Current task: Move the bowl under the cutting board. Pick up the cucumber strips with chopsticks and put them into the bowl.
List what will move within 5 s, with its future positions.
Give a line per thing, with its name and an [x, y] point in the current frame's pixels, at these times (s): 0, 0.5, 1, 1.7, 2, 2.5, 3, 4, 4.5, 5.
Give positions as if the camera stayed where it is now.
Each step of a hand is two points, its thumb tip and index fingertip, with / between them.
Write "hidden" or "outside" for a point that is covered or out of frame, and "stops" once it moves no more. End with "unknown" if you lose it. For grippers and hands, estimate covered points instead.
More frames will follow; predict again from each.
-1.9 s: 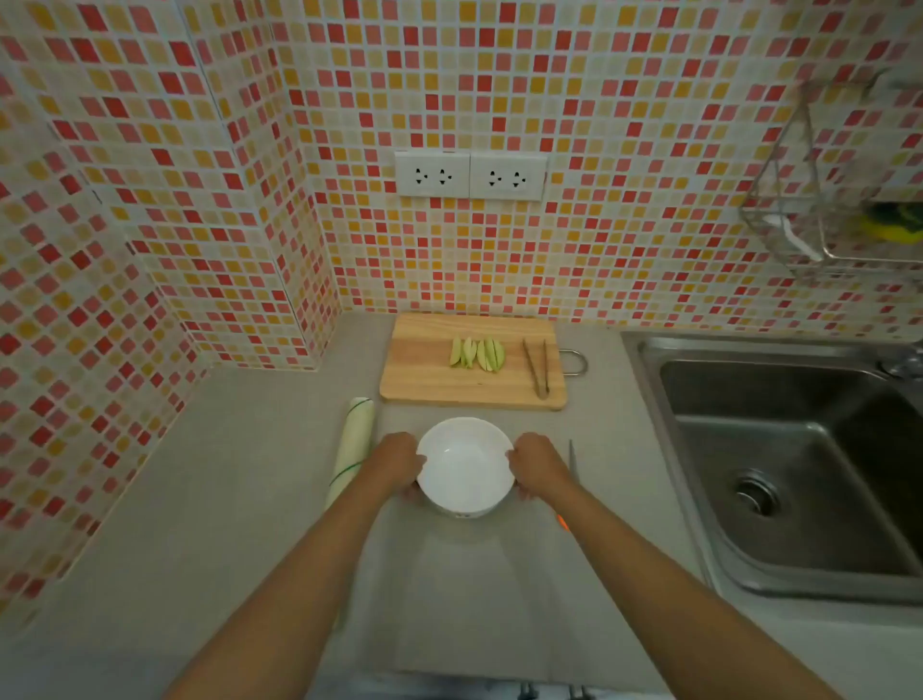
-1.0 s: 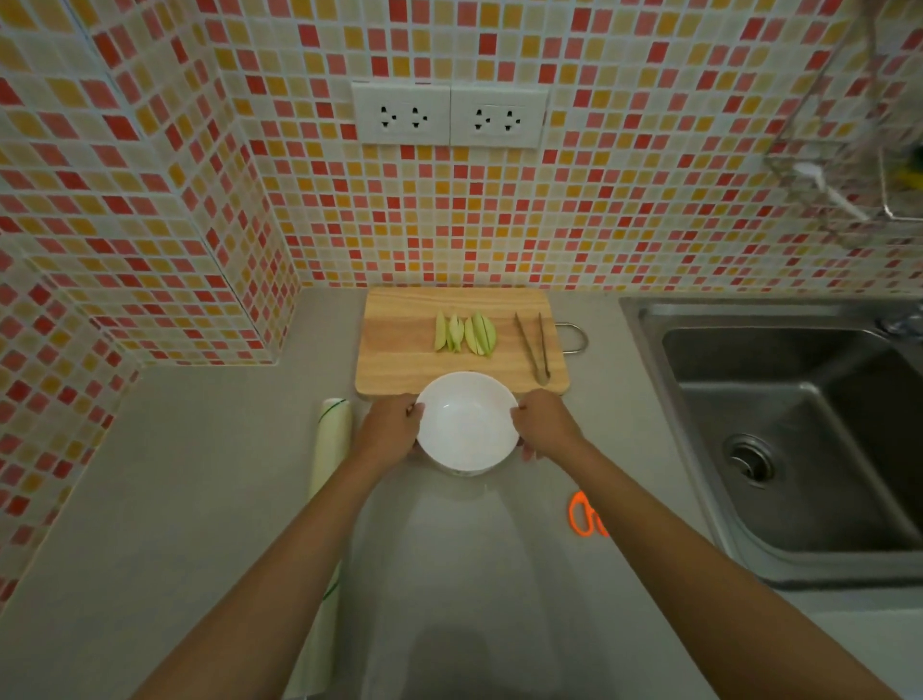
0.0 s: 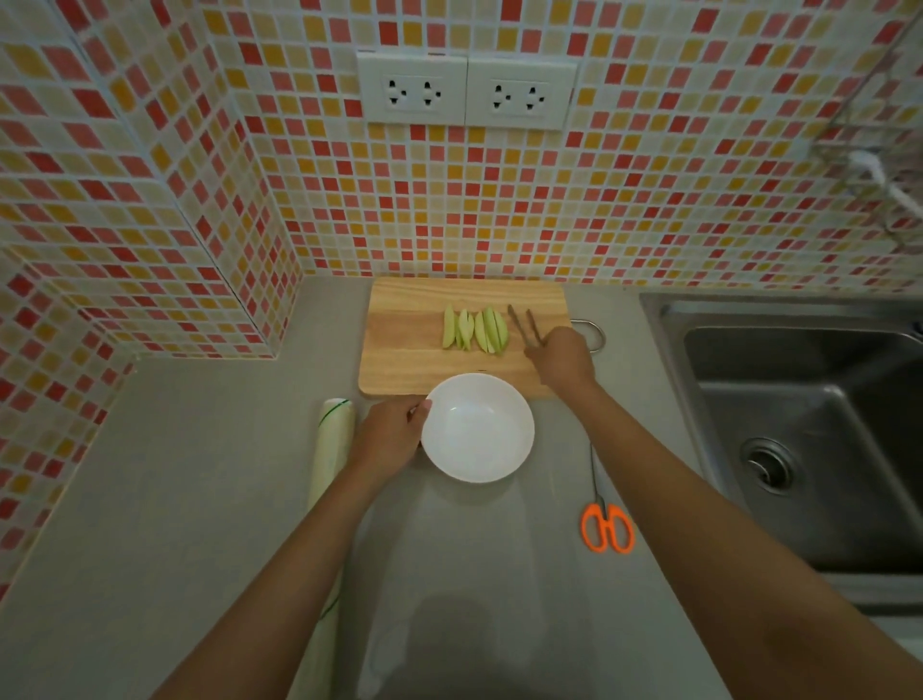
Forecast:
white bowl: [477, 427] [477, 427] [477, 427] [477, 427] [477, 427] [477, 427] [477, 427] [484, 431] [493, 442] [474, 429]
metal tongs: [528, 331] [510, 335] [510, 364] [510, 354] [509, 336] [517, 439] [501, 346] [476, 375] [504, 348] [493, 344]
cucumber strip: [500, 331] [500, 331] [498, 348] [475, 438] stops
cucumber strip: [492, 329] [492, 329] [492, 329] [492, 329] [501, 326] [490, 415] [490, 435] stops
left hand: [424, 399]/[430, 425] [424, 399]/[431, 417] [423, 400]/[427, 426] [423, 400]/[435, 413] [420, 400]/[432, 418] [422, 400]/[435, 415] [422, 401]/[435, 417] [415, 407]/[420, 427] [444, 411]/[445, 423] [435, 391]/[432, 403]
right hand: [528, 349]/[535, 363] [523, 358]/[518, 359] [518, 387]/[530, 405] [514, 370]/[526, 385] [520, 354]/[519, 359] [527, 459]/[549, 480] [505, 360]/[514, 368] [479, 378]/[512, 383] [516, 363]/[527, 375] [507, 362]/[520, 377]

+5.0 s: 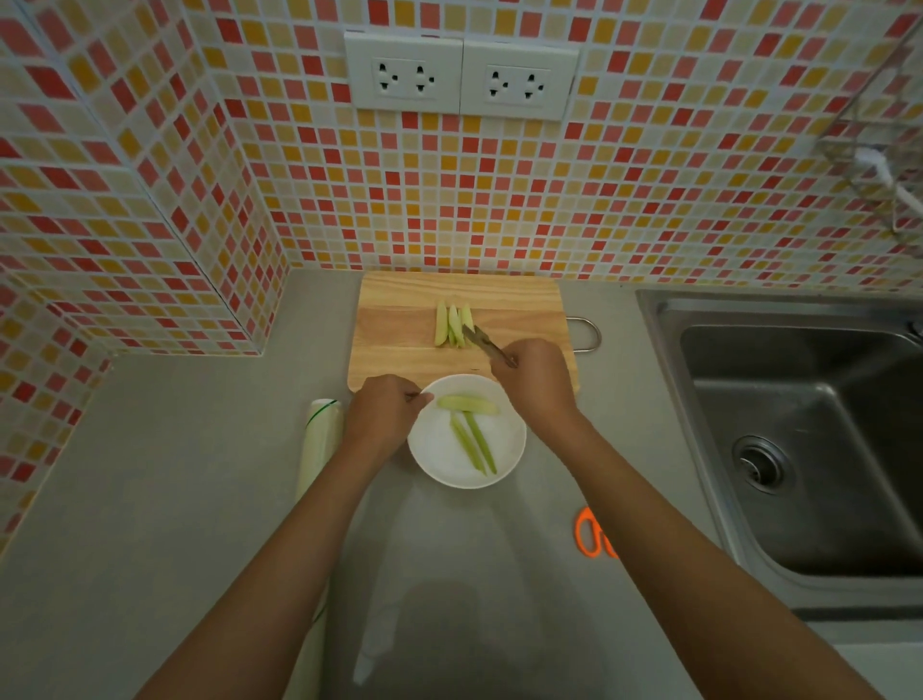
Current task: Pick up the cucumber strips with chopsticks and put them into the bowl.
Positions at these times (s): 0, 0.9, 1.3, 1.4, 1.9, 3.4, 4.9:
white bowl: [467, 432] [465, 430] [465, 430] [465, 430] [465, 430] [465, 430] [469, 479]
metal tongs: [487, 345] [471, 333] [480, 329] [487, 346] [493, 390] [494, 428] [533, 361]
cucumber strip: [467, 323] [473, 453] stops
cucumber strip: [456, 323] [460, 317] [470, 317] [470, 319] [480, 441] stops
pair of cucumber strips: [444, 323] [444, 323] [444, 323] [444, 323] [444, 323] [482, 415] [498, 477]
left hand: [427, 392]/[424, 404] [421, 389]/[412, 416] [415, 394]/[424, 401] [415, 394]/[423, 402] [414, 394]/[419, 410] [414, 395]/[416, 414] [400, 489]/[424, 478]
right hand: [502, 363]/[515, 380] [481, 347]/[486, 356] [495, 347]/[497, 358] [502, 366]/[515, 381] [500, 409]/[520, 432] [504, 441]/[517, 454] [535, 487]/[527, 519]

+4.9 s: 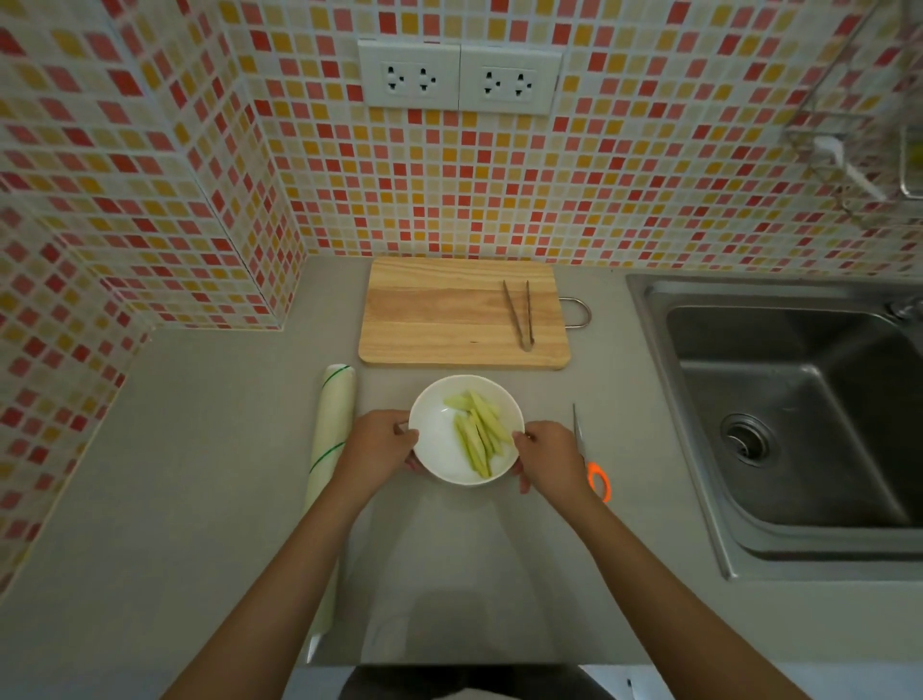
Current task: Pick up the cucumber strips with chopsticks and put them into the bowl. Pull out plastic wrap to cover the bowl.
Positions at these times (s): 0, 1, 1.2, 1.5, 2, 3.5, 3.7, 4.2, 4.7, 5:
white bowl: [466, 429] [469, 458] stops
roll of plastic wrap: [326, 476] [326, 476] [333, 474] [340, 474] [391, 398] [444, 418] [440, 413] [435, 391] [434, 373] [432, 355]
left hand: [405, 436]/[426, 428] [330, 452]/[303, 446] [338, 456]/[318, 471] [353, 455]/[322, 469] [375, 357]/[383, 374] [442, 378]/[449, 386] [435, 377]/[444, 389] [424, 357]/[434, 373] [422, 336]/[432, 357] [415, 319]/[428, 341]
right hand: [525, 437]/[517, 462] [525, 447]/[531, 446] [526, 444]/[534, 437] [535, 437]/[544, 429] [452, 373]/[458, 379] [479, 330]/[479, 351] [493, 339]/[487, 345] [482, 354]/[475, 379] [462, 389]/[456, 415] [468, 386]/[464, 417]

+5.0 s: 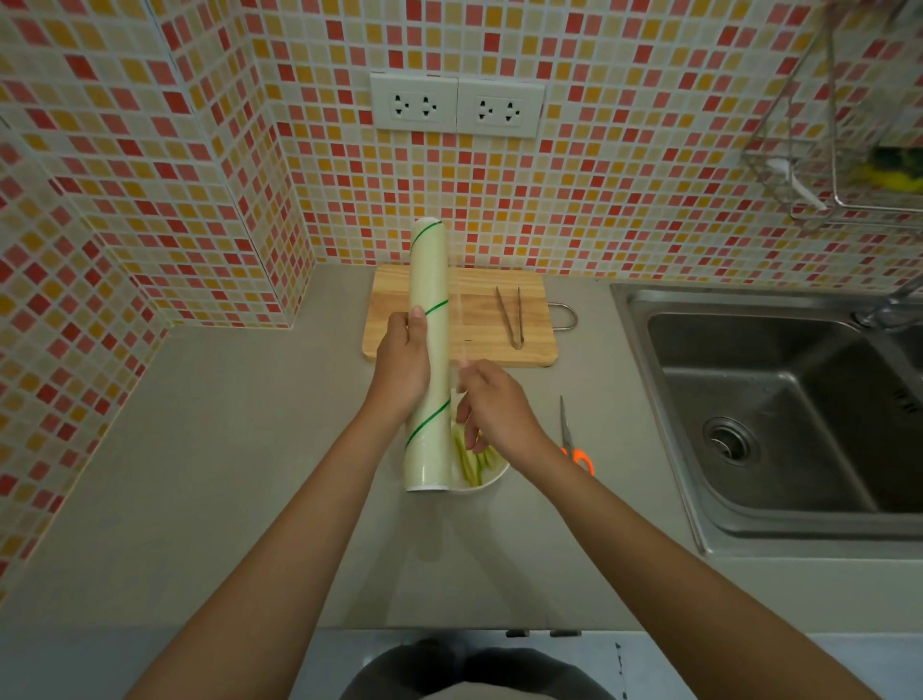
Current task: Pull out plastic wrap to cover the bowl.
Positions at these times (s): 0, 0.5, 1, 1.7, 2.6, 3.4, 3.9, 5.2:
roll of plastic wrap: [430, 354] [431, 343] [443, 386] [434, 411] [398, 430] [387, 433] stops
clear plastic wrap sheet: hidden [463, 353] [483, 383] [491, 417] [474, 433] [473, 438] [469, 447] [462, 448]
left hand: [415, 304]/[426, 326] [415, 294]/[429, 316] [455, 345]/[456, 365] [449, 382]/[448, 385] [437, 406]/[412, 401] [406, 401]/[402, 395] [403, 407]/[397, 398] [404, 409]/[399, 406]
right hand: [461, 363]/[457, 391] [476, 353]/[463, 394] [505, 347]/[493, 364] [537, 365]/[527, 383] [541, 392]/[533, 406] [551, 399]/[546, 418] [540, 414]/[536, 429] [501, 404]/[482, 399]

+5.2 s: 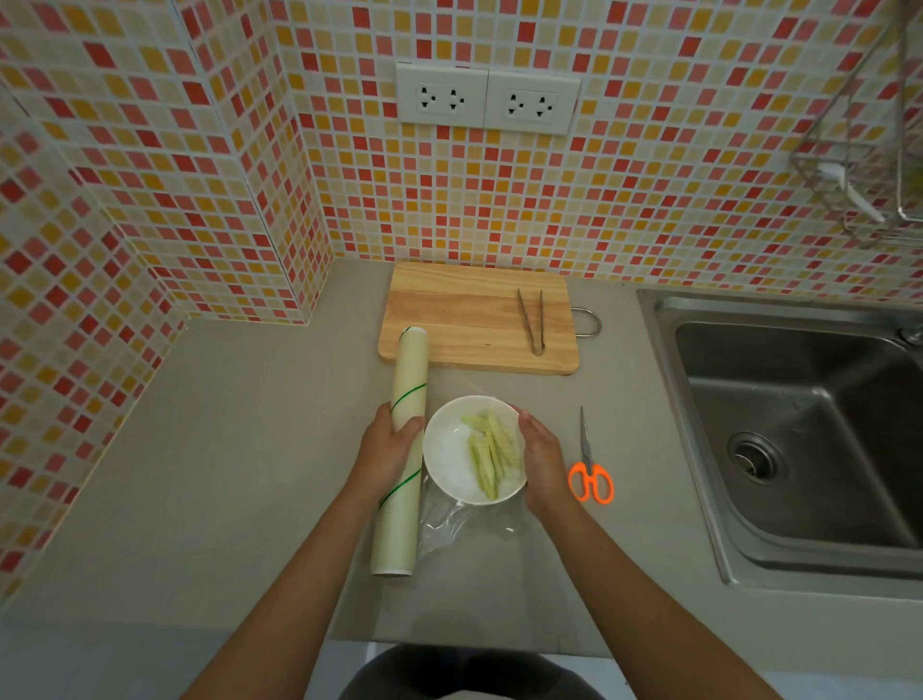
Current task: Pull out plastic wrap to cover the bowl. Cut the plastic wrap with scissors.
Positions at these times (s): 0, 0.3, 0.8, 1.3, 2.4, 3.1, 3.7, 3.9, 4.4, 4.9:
roll of plastic wrap: [404, 447] [402, 447] [390, 446] [381, 446] [377, 450] [376, 447] [377, 445] stops
orange-handled scissors: [588, 466] [588, 466] [588, 466] [588, 466] [588, 466] [588, 466] [577, 505] [584, 515] outside outside
left hand: [420, 416]/[414, 413] [427, 410]/[406, 404] [395, 403]/[405, 414] [377, 404]/[396, 413] [385, 402]/[395, 421] [382, 403]/[395, 408] [382, 398]/[396, 406] [379, 395]/[393, 405] [374, 397]/[388, 402] [377, 397]/[388, 412]
right hand: [520, 416]/[500, 408] [522, 414]/[501, 409] [523, 414]/[501, 408] [521, 415]/[507, 406] [520, 420]/[519, 412] [540, 415]/[542, 410] [588, 483]/[598, 477] [581, 476]/[593, 487] [463, 544]/[461, 562] [417, 605]/[428, 673]

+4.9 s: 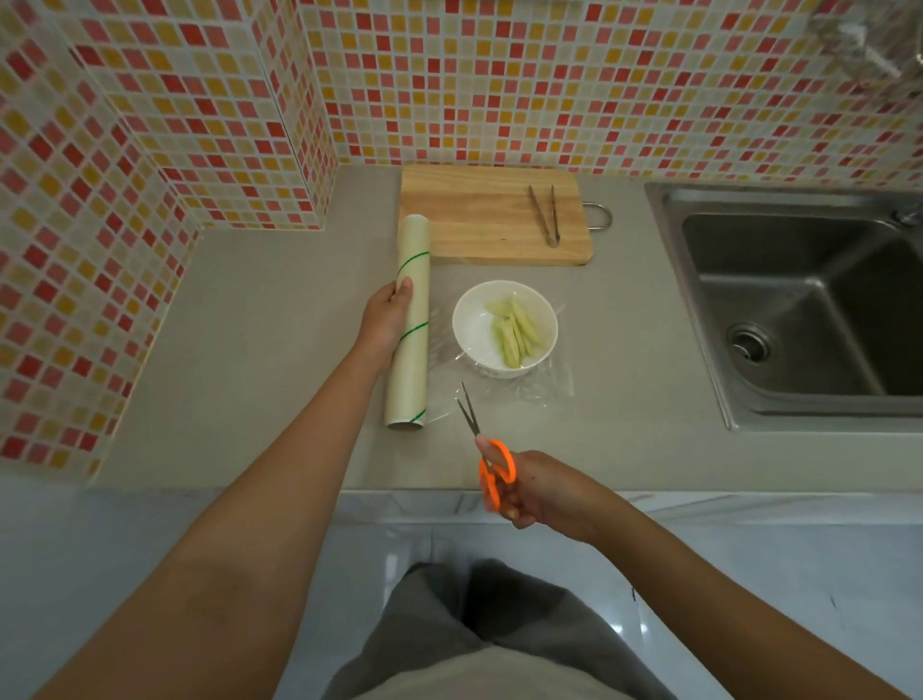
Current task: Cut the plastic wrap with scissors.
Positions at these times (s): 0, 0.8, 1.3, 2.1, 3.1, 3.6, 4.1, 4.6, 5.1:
roll of plastic wrap: [411, 320] [413, 325] [416, 328] [420, 329] [421, 324] [416, 319] [418, 318] [418, 322] [390, 338]
orange-handled scissors: [485, 450] [447, 432] [448, 411] [448, 360] [444, 282] [436, 249] [436, 215] [438, 191] [495, 152]
left hand: [409, 279]/[419, 296] [408, 283]/[422, 297] [410, 286]/[426, 300] [411, 285]/[430, 301] [411, 279]/[431, 300] [403, 274]/[430, 291] [404, 273]/[431, 287] [407, 275]/[431, 290] [391, 295]/[402, 302]
right hand: [473, 437]/[487, 489] [436, 414]/[437, 467] [439, 397]/[439, 446] [435, 352]/[449, 400] [433, 292]/[439, 343] [429, 267]/[438, 317] [434, 235]/[443, 286] [440, 215]/[447, 263] [491, 198]/[487, 223]

